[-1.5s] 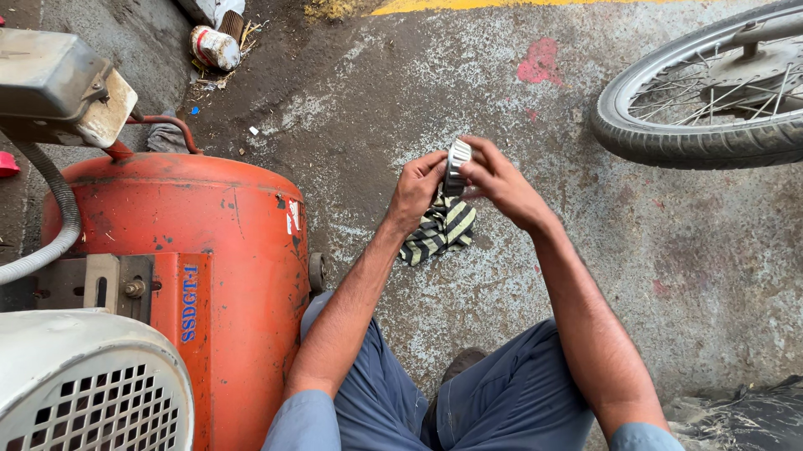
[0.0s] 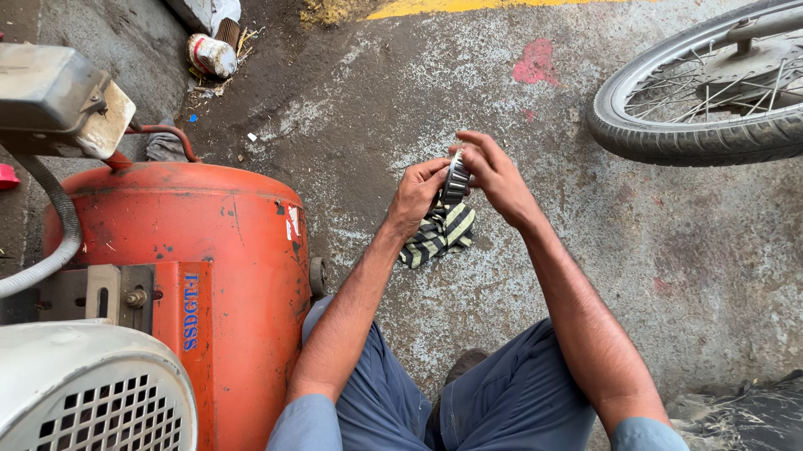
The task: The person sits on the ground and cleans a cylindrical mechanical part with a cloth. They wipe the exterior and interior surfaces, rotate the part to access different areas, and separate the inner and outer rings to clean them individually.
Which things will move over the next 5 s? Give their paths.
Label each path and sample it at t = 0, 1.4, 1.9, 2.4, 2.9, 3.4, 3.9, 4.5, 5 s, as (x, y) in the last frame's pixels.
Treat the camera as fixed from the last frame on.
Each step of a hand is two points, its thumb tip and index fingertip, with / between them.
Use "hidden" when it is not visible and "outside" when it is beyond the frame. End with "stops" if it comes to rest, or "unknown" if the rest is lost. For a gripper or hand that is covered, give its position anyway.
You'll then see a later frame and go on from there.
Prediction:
silver tapered roller bearing: (457, 177) (437, 170) (449, 173) (446, 174) (432, 170) (448, 181) (445, 172) stops
left hand: (448, 170)/(463, 167) (428, 157)/(444, 154) (438, 167)/(454, 168) (437, 162)/(452, 161) (424, 159)/(439, 158) (440, 169)/(454, 172) (433, 166)/(446, 166) stops
right hand: (463, 154)/(460, 138) (431, 203)/(434, 145) (450, 172)/(454, 152) (454, 162)/(451, 146) (426, 200)/(426, 154) (462, 154)/(440, 169) (436, 185)/(444, 141) (460, 156)/(443, 168) (452, 164)/(446, 157)

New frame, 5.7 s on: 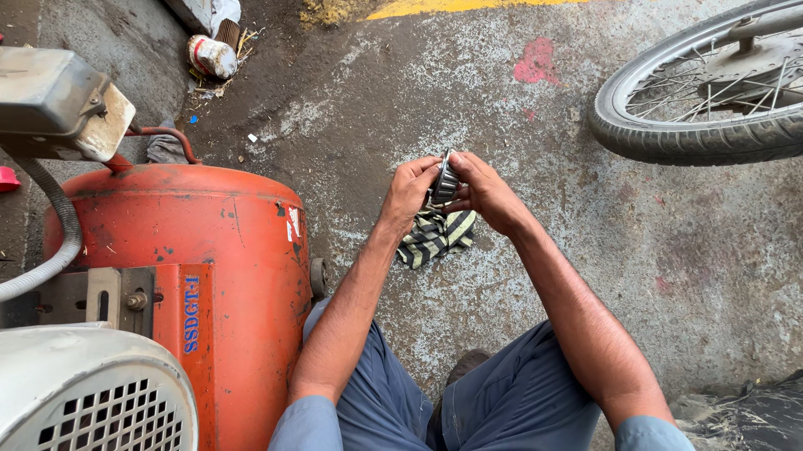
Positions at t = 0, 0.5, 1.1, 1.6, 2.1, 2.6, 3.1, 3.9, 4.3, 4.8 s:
right hand: (456, 155)/(443, 163) (435, 193)/(431, 178) (468, 154)/(450, 177) (444, 198)/(450, 143) (466, 165)/(457, 148) (460, 167)/(446, 185) (444, 191)/(448, 145) (466, 156)/(448, 172) (443, 191)/(451, 144) (444, 179)/(445, 146)

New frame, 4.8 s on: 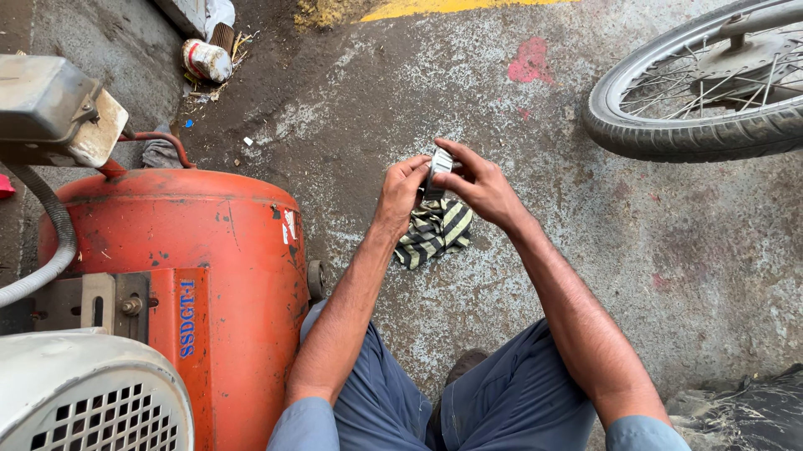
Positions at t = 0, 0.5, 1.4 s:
left hand: (426, 164)/(442, 162) (438, 168)/(451, 176) (429, 159)/(446, 169)
right hand: (438, 177)/(439, 144) (466, 149)/(444, 172) (431, 182)/(441, 146)

